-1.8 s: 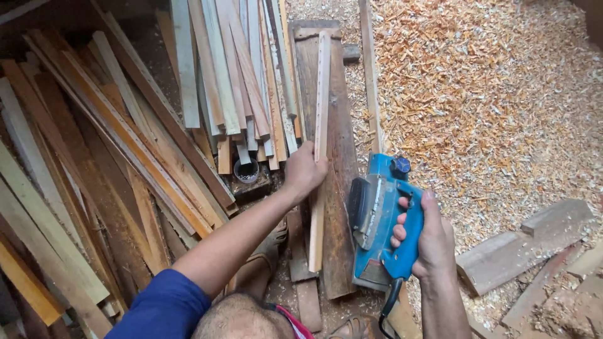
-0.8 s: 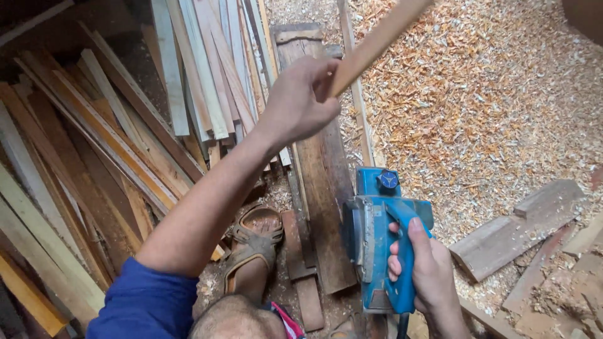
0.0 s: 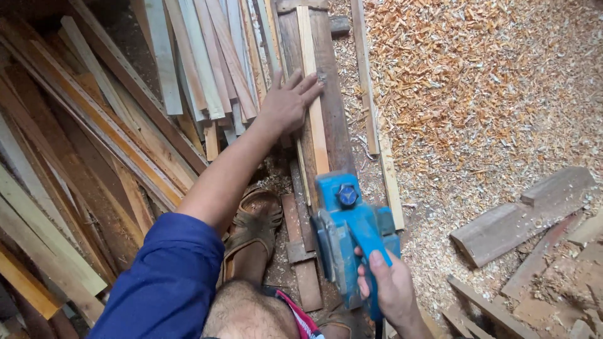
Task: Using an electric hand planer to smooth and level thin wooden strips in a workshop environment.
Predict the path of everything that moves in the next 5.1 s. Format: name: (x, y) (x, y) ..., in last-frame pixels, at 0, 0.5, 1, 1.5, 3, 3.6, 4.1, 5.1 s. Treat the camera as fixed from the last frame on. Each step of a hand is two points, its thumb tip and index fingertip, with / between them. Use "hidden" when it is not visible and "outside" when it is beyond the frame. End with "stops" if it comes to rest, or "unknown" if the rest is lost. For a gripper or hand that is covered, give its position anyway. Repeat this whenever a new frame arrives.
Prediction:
blue electric hand planer: (353, 243) (333, 218) (337, 246) (315, 134) (402, 186) (406, 181) stops
pale wooden strip with holes: (316, 118) (311, 113) (312, 117) (307, 120) (311, 135) (233, 65) outside hidden
brown wooden strip: (146, 99) (146, 99) (146, 99) (146, 99) (146, 99) (146, 99) (146, 99) (201, 82)
left hand: (311, 101)/(323, 82) (314, 98)/(320, 85) (302, 90)/(319, 84) (249, 73)/(260, 41) (314, 150)/(312, 142) (268, 139)/(253, 112) (179, 74)/(185, 66) (213, 124)/(218, 112)
right hand: (374, 254)/(356, 254) (344, 223)/(330, 228) (352, 263)/(342, 271) (325, 111)/(317, 136) (471, 165)/(434, 170) (257, 159)/(262, 141) (197, 51)/(208, 36) (243, 202)/(250, 176)

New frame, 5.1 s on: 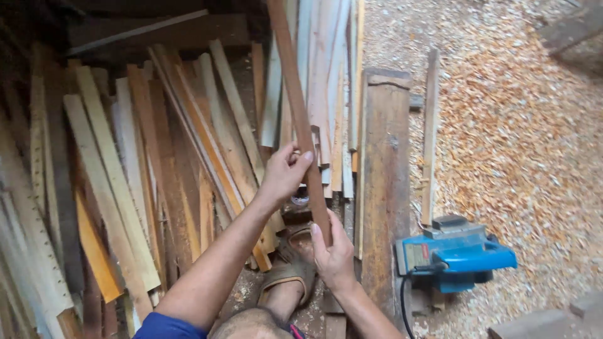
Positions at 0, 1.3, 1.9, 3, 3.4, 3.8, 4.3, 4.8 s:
blue electric hand planer: (454, 256) (454, 256) (454, 256) (454, 256) (454, 256) (462, 247) (462, 273) (401, 324)
brown wooden strip: (301, 122) (391, 185) (317, 142) (405, 192) (401, 187) stops
narrow orange wooden strip: (221, 174) (221, 174) (225, 172) (242, 134) stops
left hand: (306, 158)/(310, 149) (397, 221)/(397, 189) (233, 166)/(202, 166) (408, 222)/(406, 190) (407, 206)/(406, 179) (406, 195)/(401, 172) (402, 191)/(400, 169) (398, 185)/(400, 165)
right hand: (315, 231)/(325, 209) (381, 259)/(395, 242) (327, 245)/(336, 224) (392, 255)/(405, 243) (394, 271)/(405, 253) (530, 250)/(503, 253) (518, 257)/(481, 259) outside

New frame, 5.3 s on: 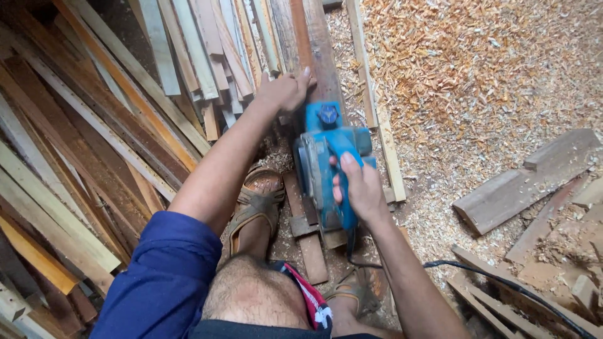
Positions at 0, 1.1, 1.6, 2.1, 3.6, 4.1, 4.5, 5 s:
blue electric hand planer: (334, 168) (288, 25) (308, 69) (334, 203) (390, 153) (390, 183) (354, 207) (336, 189)
brown wooden strip: (310, 99) (293, 76) (293, 76) (299, 60) (302, 46) (321, 122) (311, 83) (309, 75)
left hand: (308, 72)/(312, 81) (211, 31)/(226, 26) (239, 57)/(245, 20) (284, 66)/(303, 39) (334, 43)/(314, 20) (328, 140)/(326, 136) (296, 70)/(311, 41) (294, 64)/(309, 37)
right hand: (346, 156)/(331, 168) outside/(287, 9) (326, 22)/(310, 56) (350, 220)/(338, 227) (419, 115)/(400, 135) (416, 155)/(397, 170) (368, 216)/(354, 223) (348, 191)/(337, 201)

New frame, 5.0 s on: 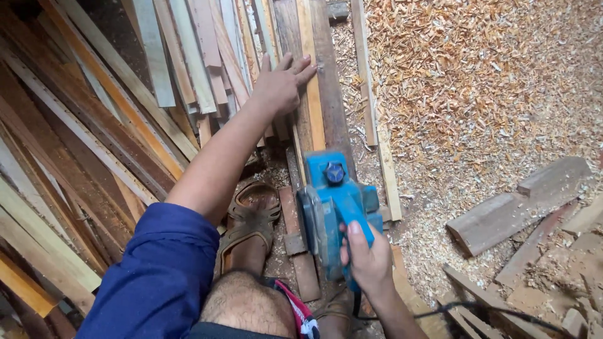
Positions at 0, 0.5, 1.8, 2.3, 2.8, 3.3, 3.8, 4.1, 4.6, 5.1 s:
blue electric hand planer: (339, 218) (343, 263) (344, 53) (378, 169) (351, 225) (327, 206) (308, 55) outside (392, 150) (397, 158)
brown wooden strip: (315, 102) (317, 106) (307, 109) (310, 124) (313, 97) (311, 95) (311, 105) (311, 105) (312, 113) (309, 140)
left hand: (299, 90)/(316, 64) (301, 90)/(318, 64) (287, 100)/(278, 113) (307, 130)/(306, 139) (314, 74)/(312, 52) (308, 69)/(310, 51) (236, 19)/(238, 5) (261, 58)/(267, 50) (317, 123)/(302, 131) (307, 126)/(306, 133)
right hand: (353, 227)/(341, 234) (359, 295)/(349, 297) outside/(356, 15) (409, 133)/(389, 148) (369, 243)/(353, 247) (342, 218)/(331, 231) (323, 5)/(311, 43) outside (459, 120)/(426, 128) (467, 161)/(479, 163)

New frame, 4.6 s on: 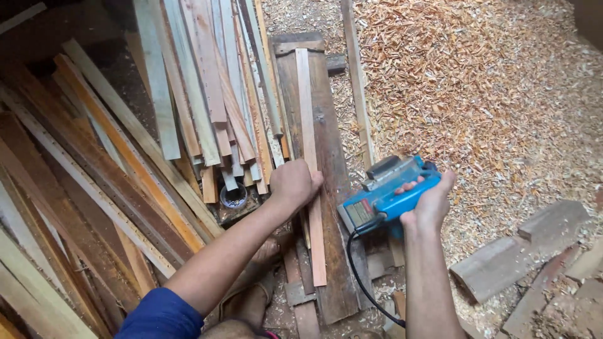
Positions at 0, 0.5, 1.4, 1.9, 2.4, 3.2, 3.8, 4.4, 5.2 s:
blue electric hand planer: (391, 196) (396, 203) (396, 203) (396, 203) (396, 203) (396, 203) (394, 195) (374, 273) (356, 275)
brown wooden strip: (311, 168) (308, 197) (113, 16) hidden hidden hidden hidden hidden hidden
narrow orange wooden strip: (132, 158) (132, 158) (132, 158) (123, 187) (170, 160) (323, 166) stops
left hand: (316, 174)/(301, 181) (307, 180)/(306, 185) (156, 64)/(150, 42) (128, 179)/(99, 180) (179, 181)/(182, 166) (326, 177)/(323, 150) (327, 160)/(322, 136) (322, 154)/(323, 134) (322, 137)/(320, 129)
right hand: (453, 171)/(421, 178) (463, 217)/(475, 217) (153, 114)/(153, 79) (151, 180)/(154, 165) (211, 270)/(220, 233) (321, 268)/(329, 241) (459, 170)/(424, 176) (397, 288)/(378, 291) (377, 290)/(359, 298)

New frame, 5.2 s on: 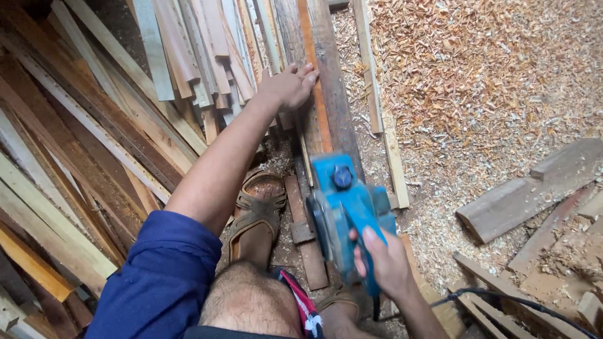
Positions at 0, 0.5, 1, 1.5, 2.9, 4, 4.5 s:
blue electric hand planer: (351, 221) (336, 172) (330, 95) (405, 213) (326, 163) (294, 23) (359, 112)
narrow orange wooden strip: (319, 104) (310, 98) (310, 98) (349, 87) (312, 87) (301, 102) (302, 108)
left hand: (316, 74)/(315, 69) (295, 50)/(304, 48) (236, 50)/(236, 34) (362, 83)/(371, 66) (293, 70)/(307, 50) (230, 54)/(237, 32) (308, 82)/(280, 76)
right hand: (369, 231)/(351, 240) (352, 167)/(341, 188) (353, 51)/(334, 78) (452, 185)/(419, 196) (342, 149)/(323, 163) outside (400, 62)/(371, 86)

